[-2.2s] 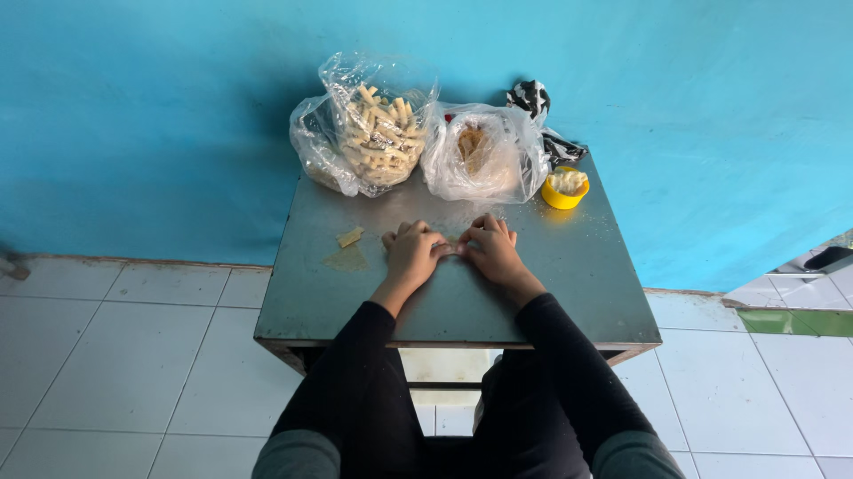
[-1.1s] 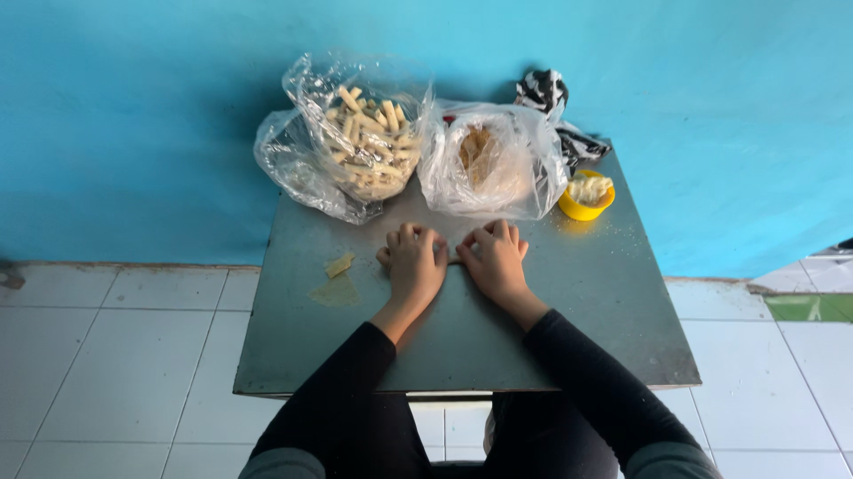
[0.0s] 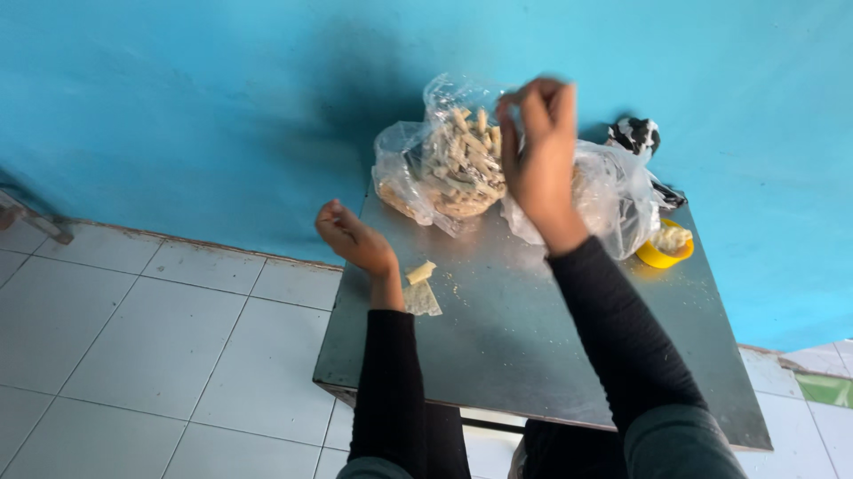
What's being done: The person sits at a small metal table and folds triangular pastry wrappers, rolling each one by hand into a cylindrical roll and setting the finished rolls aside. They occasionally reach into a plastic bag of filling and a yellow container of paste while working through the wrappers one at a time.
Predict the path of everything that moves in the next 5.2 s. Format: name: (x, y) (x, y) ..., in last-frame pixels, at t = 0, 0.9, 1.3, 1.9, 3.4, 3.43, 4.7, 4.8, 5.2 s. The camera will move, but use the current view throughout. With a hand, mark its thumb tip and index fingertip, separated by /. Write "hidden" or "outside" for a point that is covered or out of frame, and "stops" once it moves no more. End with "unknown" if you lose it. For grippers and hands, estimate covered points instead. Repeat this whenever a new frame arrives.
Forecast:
clear plastic bag of wrappers: (403, 176) (392, 190) (391, 207) (404, 210) (391, 200) stops
stack of triangular pastry wrappers: hidden hidden hidden hidden (535, 308) (535, 319) (547, 430) (568, 402) (571, 379)
left hand: (337, 209)/(340, 203) (385, 202)/(387, 190) (341, 212)/(355, 214) (379, 226)/(370, 214) (484, 309)/(494, 264) (490, 309)/(505, 268) (531, 349)/(571, 328) (534, 352)/(573, 332) (505, 344)/(559, 330)
right hand: (505, 119)/(504, 109) (384, 174)/(378, 169) (387, 195)/(383, 186) (395, 214)/(392, 186) (552, 317)/(548, 286) (546, 329)/(546, 298) (565, 456)/(568, 432) (588, 419)/(586, 407) (596, 408)/(585, 383)

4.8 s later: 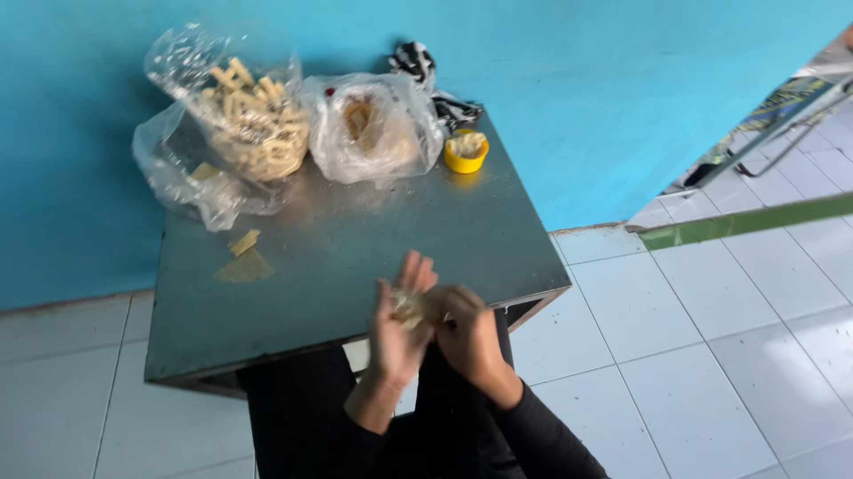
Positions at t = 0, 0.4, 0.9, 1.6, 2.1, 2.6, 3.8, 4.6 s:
stack of triangular pastry wrappers: (413, 309) (409, 288) (406, 306) (577, 201) (158, 315) (584, 241) (411, 234) (382, 231)
torn wrapper scraps: (245, 259) (245, 259) (245, 259) (255, 251) outside (182, 295) (230, 276) (230, 276)
left hand: (377, 278)/(413, 251) (356, 281)/(404, 254) (369, 274)/(425, 260) (257, 255)/(248, 241) outside (177, 298)/(169, 295) (389, 246)/(361, 211) (373, 226)/(391, 221)
right hand: (435, 316)/(427, 306) (437, 304)/(419, 286) (428, 324)/(408, 311) (556, 205)/(567, 206) (161, 327)/(170, 307) (581, 231)/(595, 228) (418, 223)/(423, 212) (395, 232)/(390, 229)

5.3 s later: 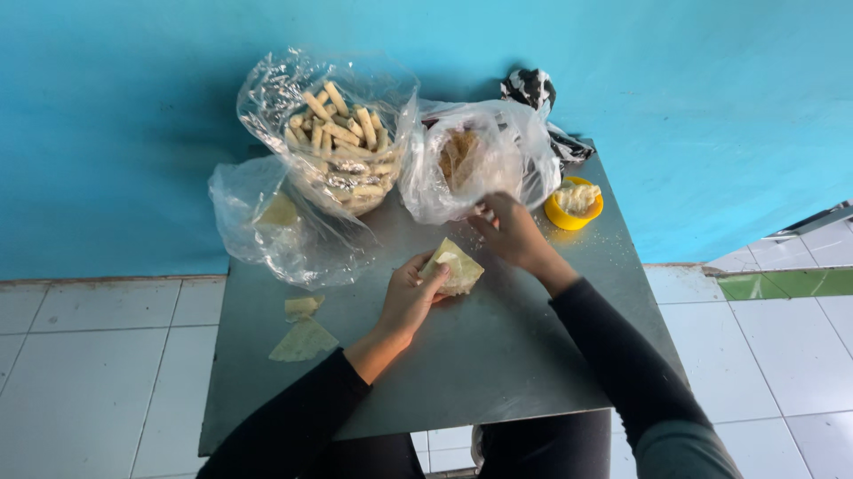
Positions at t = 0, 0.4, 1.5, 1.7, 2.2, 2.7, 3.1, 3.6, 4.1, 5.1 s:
white plastic bag of filling: (477, 160) (464, 136) (474, 148) stops
left hand: (445, 265)/(451, 253) (449, 263)/(453, 251) (431, 262)/(436, 252) (431, 263)/(436, 253) (460, 296)/(463, 261) (465, 312)/(460, 256) (463, 298)/(458, 262) (462, 299)/(458, 263) stops
right hand: (474, 219)/(476, 212) (464, 170)/(473, 162) (495, 276)/(493, 269) (493, 279)/(490, 271) (470, 302)/(467, 281) (477, 298)/(472, 267) (476, 287)/(473, 277) (477, 291)/(473, 280) (473, 298)/(472, 279) (481, 275)/(481, 246)

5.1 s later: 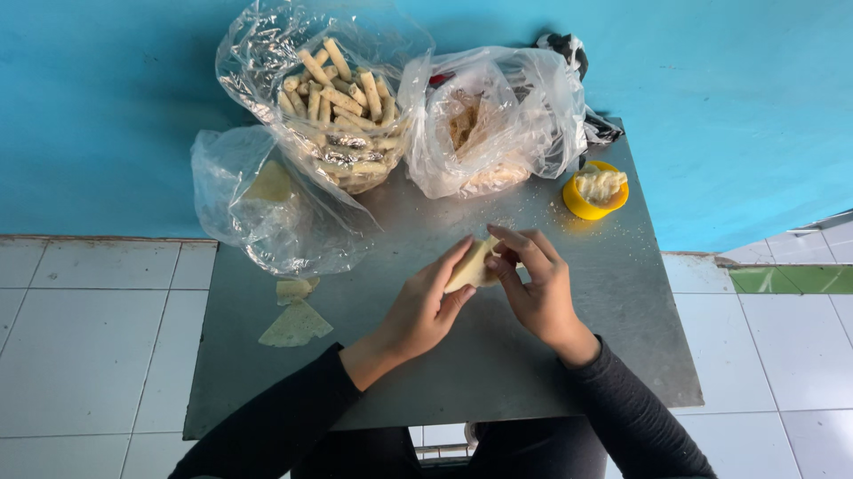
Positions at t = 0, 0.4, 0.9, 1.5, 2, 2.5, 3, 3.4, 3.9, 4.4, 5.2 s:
stack of triangular pastry wrappers: (469, 267) (475, 269) (474, 284) (468, 288) (468, 283) (471, 285) (473, 284) (473, 284) (466, 285) (462, 242) (462, 245)
left hand: (473, 290)/(468, 236) (479, 298)/(473, 244) (461, 291)/(461, 269) (466, 286)/(461, 276) (467, 282)/(467, 270) (465, 287)/(464, 278) (467, 290)/(472, 281) (468, 292)/(473, 281) (453, 264)/(454, 259) (430, 226)/(437, 222) (436, 222)/(444, 219)
right hand: (490, 260)/(492, 230) (492, 268)/(502, 247) (490, 283)/(489, 277) (488, 284)/(487, 277) (481, 283)/(485, 277) (481, 283)/(487, 279) (481, 289)/(489, 288) (486, 283)/(491, 283) (490, 280)/(488, 279) (508, 261)/(515, 256) (475, 276)/(463, 247)

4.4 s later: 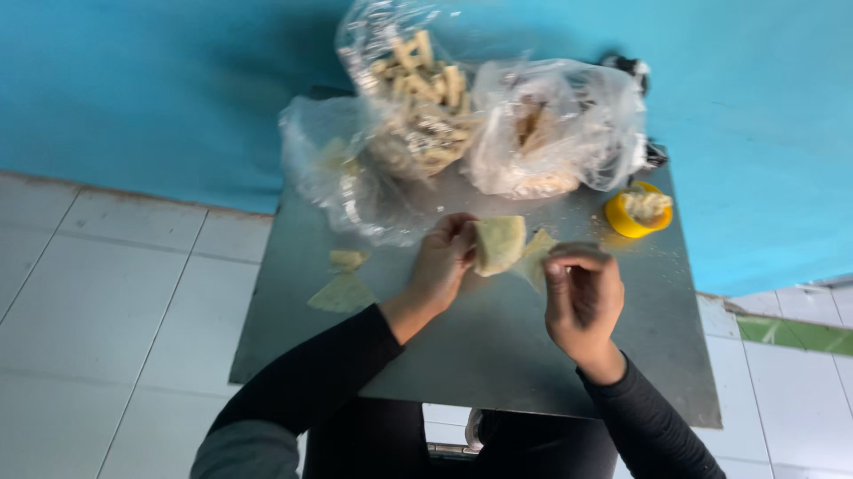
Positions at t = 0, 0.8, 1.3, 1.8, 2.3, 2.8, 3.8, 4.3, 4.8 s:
stack of triangular pastry wrappers: (498, 245) (502, 246) (500, 235) (495, 238) (484, 237) (484, 233) (460, 224) (463, 231) (469, 234)
single triangular pastry wrapper: hidden hidden hidden hidden hidden (492, 265) (539, 254) stops
left hand: (470, 225)/(476, 223) (476, 222)/(484, 220) (483, 240)/(490, 224) (491, 263)/(494, 227) (494, 263)/(492, 228) (487, 248)/(487, 227) (450, 227)/(457, 212) (456, 235)/(458, 219) (465, 238)/(463, 222)
right hand: (552, 265)/(561, 261) (517, 276)/(512, 246) (498, 268)/(506, 250) (502, 271)/(511, 239) (504, 270)/(505, 248) (511, 255)/(509, 249) (564, 241)/(562, 233) (548, 279)/(538, 263) (533, 280)/(538, 260)

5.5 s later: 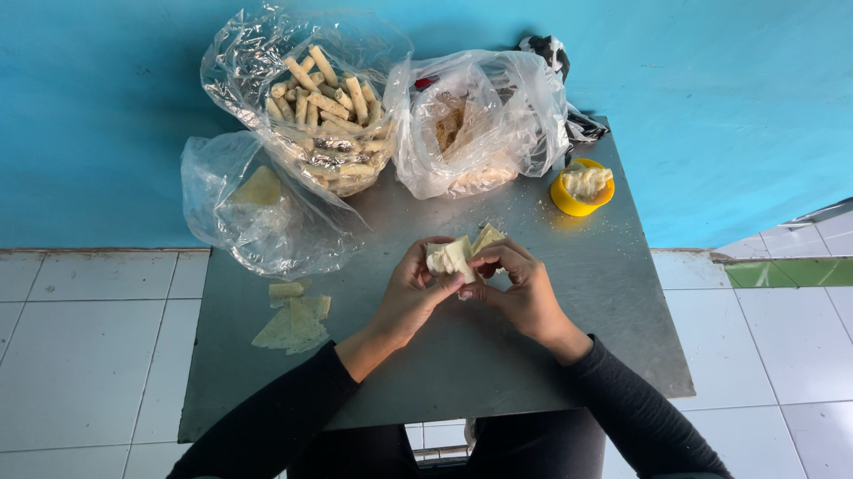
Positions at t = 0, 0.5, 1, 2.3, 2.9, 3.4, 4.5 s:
single triangular pastry wrapper: hidden (466, 284) (496, 244) (499, 258) (490, 241) stops
left hand: (457, 273)/(453, 243) (455, 271)/(456, 248) (444, 268)/(444, 246) (437, 256)/(434, 235) (457, 273)/(455, 250) (462, 278)/(457, 258) (458, 274)/(460, 259)
right hand: (466, 294)/(473, 266) (480, 270)/(479, 262) (510, 242)/(504, 233) (487, 283)/(494, 255) (477, 276)/(478, 267) (469, 288)/(479, 270) (466, 287)/(476, 268)

